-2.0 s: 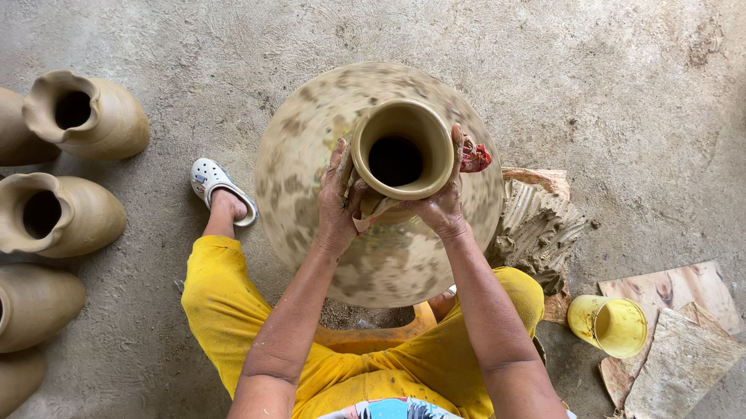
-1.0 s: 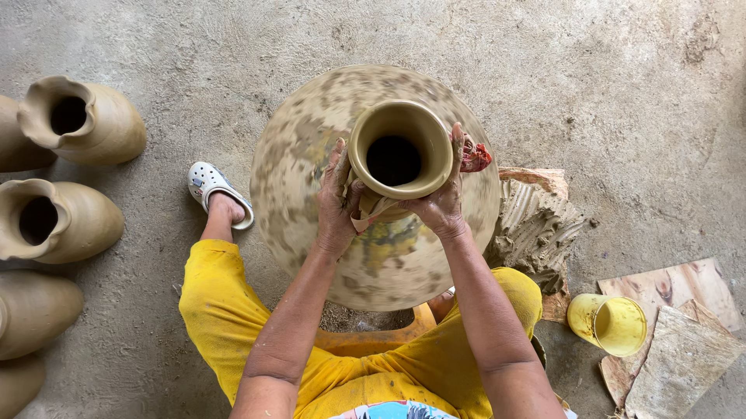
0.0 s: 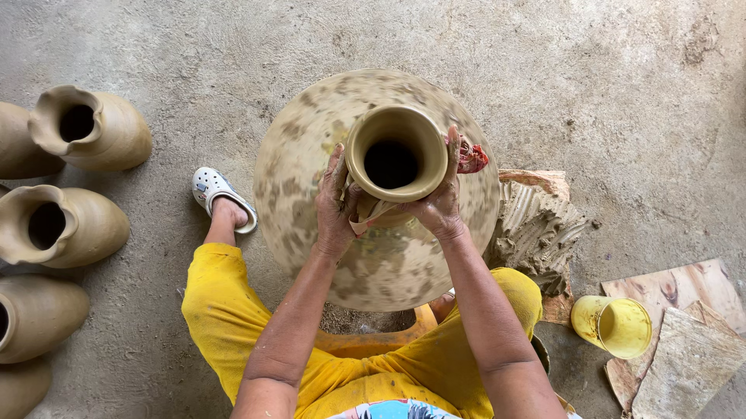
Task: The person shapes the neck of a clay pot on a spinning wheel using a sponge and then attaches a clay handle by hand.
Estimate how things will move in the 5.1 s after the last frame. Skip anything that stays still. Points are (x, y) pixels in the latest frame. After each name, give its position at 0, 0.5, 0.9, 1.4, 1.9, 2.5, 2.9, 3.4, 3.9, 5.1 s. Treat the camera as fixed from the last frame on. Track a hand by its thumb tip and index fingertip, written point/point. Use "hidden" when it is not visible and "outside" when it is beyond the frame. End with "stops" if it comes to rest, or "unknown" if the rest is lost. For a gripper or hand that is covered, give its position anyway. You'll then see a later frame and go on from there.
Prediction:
clay-soaked red cloth strip: (446, 183) (449, 184) (438, 192) (443, 186) (441, 185) (436, 189) (435, 189) (431, 185) stops
left hand: (359, 183)/(346, 152) (266, 209)/(269, 209) (215, 220)/(206, 204) (298, 190)/(280, 143) (377, 191)/(345, 136) (372, 182)/(348, 133) (368, 180)/(345, 134) (365, 174)/(338, 133) (364, 172)/(337, 132) (360, 171)/(337, 132)
right hand: (386, 207)/(453, 131) (386, 217)/(456, 136) (387, 213)/(456, 135) (385, 210)/(451, 135) (401, 204)/(453, 130) (386, 208)/(458, 130) (384, 204)/(458, 126) stops

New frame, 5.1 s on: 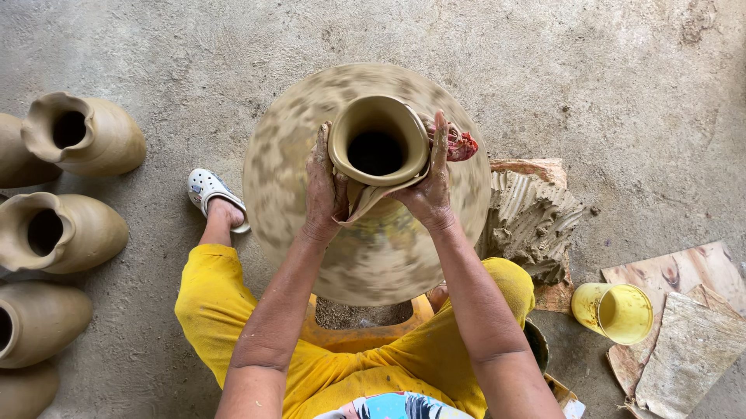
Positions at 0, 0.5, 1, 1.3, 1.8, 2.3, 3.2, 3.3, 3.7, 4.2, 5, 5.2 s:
left hand: (347, 167)/(323, 130) (345, 167)/(322, 129) (347, 166)/(322, 128) (349, 167)/(323, 127) (347, 167)/(324, 129) (350, 166)/(325, 129) (350, 170)/(328, 131) (349, 169)/(328, 130) (342, 165)/(323, 128) (276, 232)/(265, 222) (367, 179)/(325, 118) (366, 176)/(324, 120)

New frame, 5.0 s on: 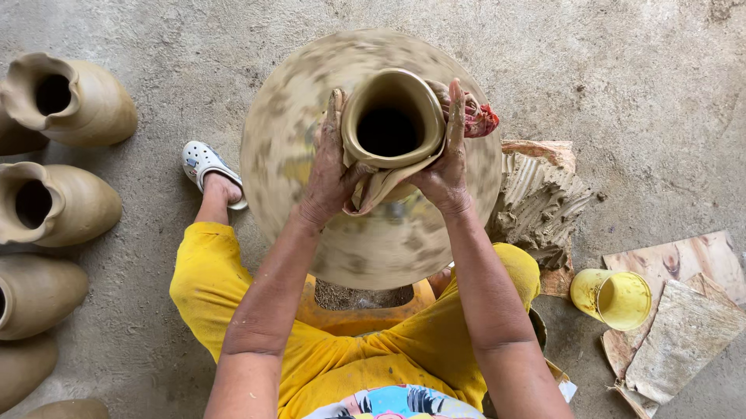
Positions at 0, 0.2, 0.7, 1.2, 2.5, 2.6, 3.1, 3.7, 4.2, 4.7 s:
wet clay pot with round rim: (389, 129) (389, 128) (384, 127) (390, 140) (390, 140) (390, 140) (390, 140) (390, 140) (390, 140) (375, 136)
clay-soaked red cloth strip: (432, 157) (433, 154) (432, 153) hidden (745, 275) outside (672, 189) (671, 207) (533, 150) (405, 167)
left hand: (380, 163)/(335, 95) (379, 160)/(334, 97) (373, 161)/(329, 96) (220, 151)/(183, 116) (276, 189)/(239, 147) (292, 196)/(263, 160) (442, 248)/(406, 182) (508, 259)/(472, 181) (422, 233)/(416, 218) (372, 206)/(365, 197)
right hand: (379, 174)/(458, 82) (389, 177)/(463, 83) (391, 177)/(453, 87) (499, 149)/(492, 133) (706, 357)/(703, 323) (711, 337)/(710, 299) (695, 252)/(693, 167) (717, 270)/(679, 189) (554, 204)/(589, 106) (388, 193)/(429, 106)

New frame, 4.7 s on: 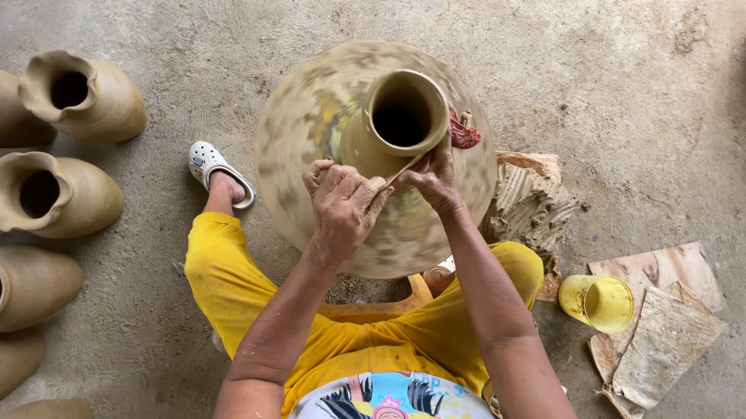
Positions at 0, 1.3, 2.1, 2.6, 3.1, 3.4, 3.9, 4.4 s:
left hand: (389, 190)/(383, 180) (375, 148)/(357, 106) (372, 145)/(356, 107) (375, 147)/(356, 108) (371, 143)/(355, 107) stops
right hand: (400, 185)/(437, 111) (385, 181)/(464, 106) (384, 172)/(463, 104) (386, 169)/(460, 107) (385, 172)/(459, 108) (385, 171)/(458, 108) (389, 179)/(457, 109) (391, 180)/(455, 107)

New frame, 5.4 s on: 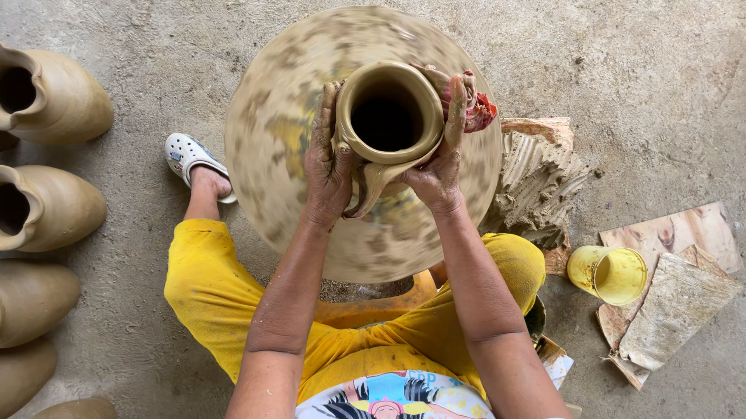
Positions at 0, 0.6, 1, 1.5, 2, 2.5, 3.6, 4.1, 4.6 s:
wet clay pot with round rim: (386, 123) (386, 121) (385, 123) (386, 125) (387, 122) (386, 123) (409, 143) stops
clay-soaked red cloth strip: (429, 154) (431, 152) (428, 155) (430, 156) (430, 155) (427, 157) (735, 204) (589, 298) (464, 257)
left hand: (351, 136)/(330, 91) (349, 133)/(333, 90) (345, 133)/(330, 89) (345, 132)/(334, 90) (346, 130)/(334, 87) (344, 131)/(309, 81) unknown
right hand: (379, 183)/(460, 85) (380, 183)/(459, 86) (375, 183)/(454, 86) (378, 189)/(455, 88) (375, 186)/(457, 84) (380, 189)/(453, 86) (698, 219)/outside (583, 315)/(590, 285) (480, 289)/(481, 283)

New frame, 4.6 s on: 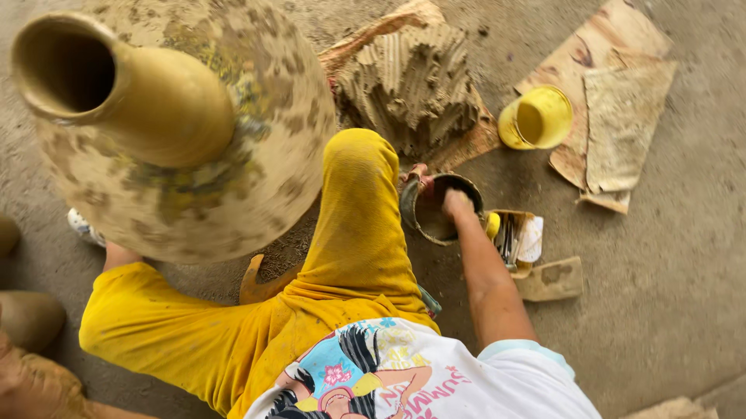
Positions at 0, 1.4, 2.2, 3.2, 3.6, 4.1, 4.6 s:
round clay-spattered pottery wheel: (184, 116) (184, 116) (184, 116) (210, 106) (207, 104) (222, 115) (216, 114)
flat rectangular wooden scraper: hidden (268, 47) (242, 54) (235, 55) (233, 57) (239, 63) (240, 60)
left hand: (161, 166)/(124, 135) (274, 258)/(286, 239) (284, 247)/(291, 228) (209, 237)/(202, 247) (154, 209)/(146, 219) (109, 195)/(96, 205) (103, 194)/(92, 209)
right hand: (445, 200)/(446, 194) (266, 48)/(263, 29) (241, 63)/(228, 35) (232, 63)/(222, 35) (232, 64)/(222, 36) (238, 72)/(225, 43) (235, 69)/(225, 43)

